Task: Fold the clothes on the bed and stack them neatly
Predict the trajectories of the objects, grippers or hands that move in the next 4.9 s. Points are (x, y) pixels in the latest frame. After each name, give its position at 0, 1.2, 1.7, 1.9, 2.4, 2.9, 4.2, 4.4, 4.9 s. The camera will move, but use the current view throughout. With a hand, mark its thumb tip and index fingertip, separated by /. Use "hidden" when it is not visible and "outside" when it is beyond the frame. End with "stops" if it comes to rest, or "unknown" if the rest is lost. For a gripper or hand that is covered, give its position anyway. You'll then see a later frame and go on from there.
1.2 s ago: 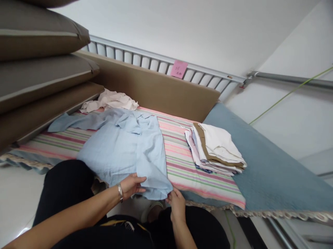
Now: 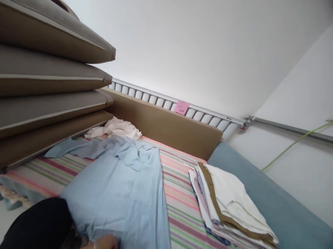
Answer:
light blue long-sleeved shirt: hidden (120, 185) (122, 187) (122, 187) (122, 187) (124, 191) stops

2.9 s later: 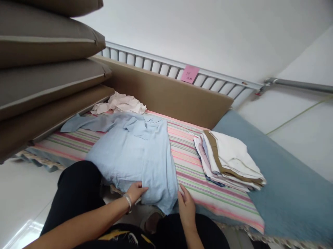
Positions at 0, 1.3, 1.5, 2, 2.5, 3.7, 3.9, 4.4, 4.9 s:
light blue long-sleeved shirt: (136, 156) (138, 156) (137, 155) (138, 155) (137, 152) (137, 152) (142, 149) (143, 146) (146, 152)
right hand: (179, 191)/(180, 184) (176, 210)/(166, 208) (168, 205)/(162, 207) (172, 197)/(165, 195) (177, 177)/(174, 180) (175, 160)/(173, 163) (175, 160)/(173, 163) (174, 160)/(173, 163) (171, 163)/(166, 163)

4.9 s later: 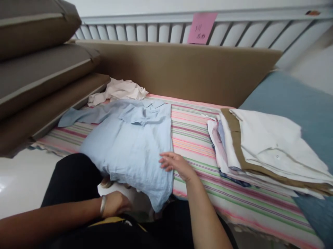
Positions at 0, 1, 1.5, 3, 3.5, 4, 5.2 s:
light blue long-sleeved shirt: (134, 144) (136, 146) (139, 144) (139, 144) (141, 140) (133, 143) (135, 144)
left hand: (132, 207)/(134, 209) (126, 189)/(123, 192) (122, 184)/(121, 186) (124, 120)/(124, 121) (123, 103)/(121, 102) (128, 146)/(132, 146) (125, 122)/(132, 123)
right hand: (164, 156)/(161, 155) (158, 208)/(159, 205) (170, 204)/(170, 211) (159, 126)/(164, 121) (159, 125)/(164, 120) stops

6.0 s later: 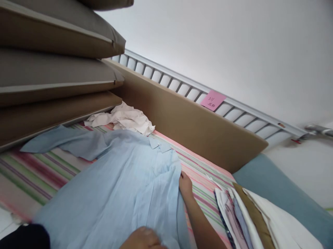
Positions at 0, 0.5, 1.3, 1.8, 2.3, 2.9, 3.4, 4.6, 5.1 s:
light blue long-sleeved shirt: (125, 197) (123, 193) (123, 209) (122, 205) (122, 206) (126, 197) (126, 197) (101, 186) (118, 172)
right hand: (178, 173)/(175, 170) (174, 158)/(176, 155) outside/(179, 236) outside outside (175, 215)/(177, 211) (174, 207)/(175, 212) (111, 174)/(113, 169) (35, 162)/(31, 153)

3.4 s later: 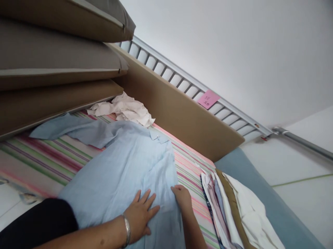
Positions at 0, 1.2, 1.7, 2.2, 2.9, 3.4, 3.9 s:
light blue long-sleeved shirt: (131, 180) (115, 171) (127, 160) (116, 166) (127, 183) (135, 187) (142, 186)
right hand: (172, 187)/(173, 190) (124, 160)/(124, 156) (46, 149)/(39, 140) (85, 117)/(85, 111) (152, 94)/(154, 90) (178, 91)/(176, 87) (197, 102)/(197, 99)

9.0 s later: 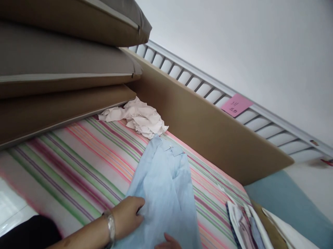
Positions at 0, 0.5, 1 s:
left hand: (140, 215)/(140, 217) (134, 225)/(138, 214) (133, 216)/(136, 206)

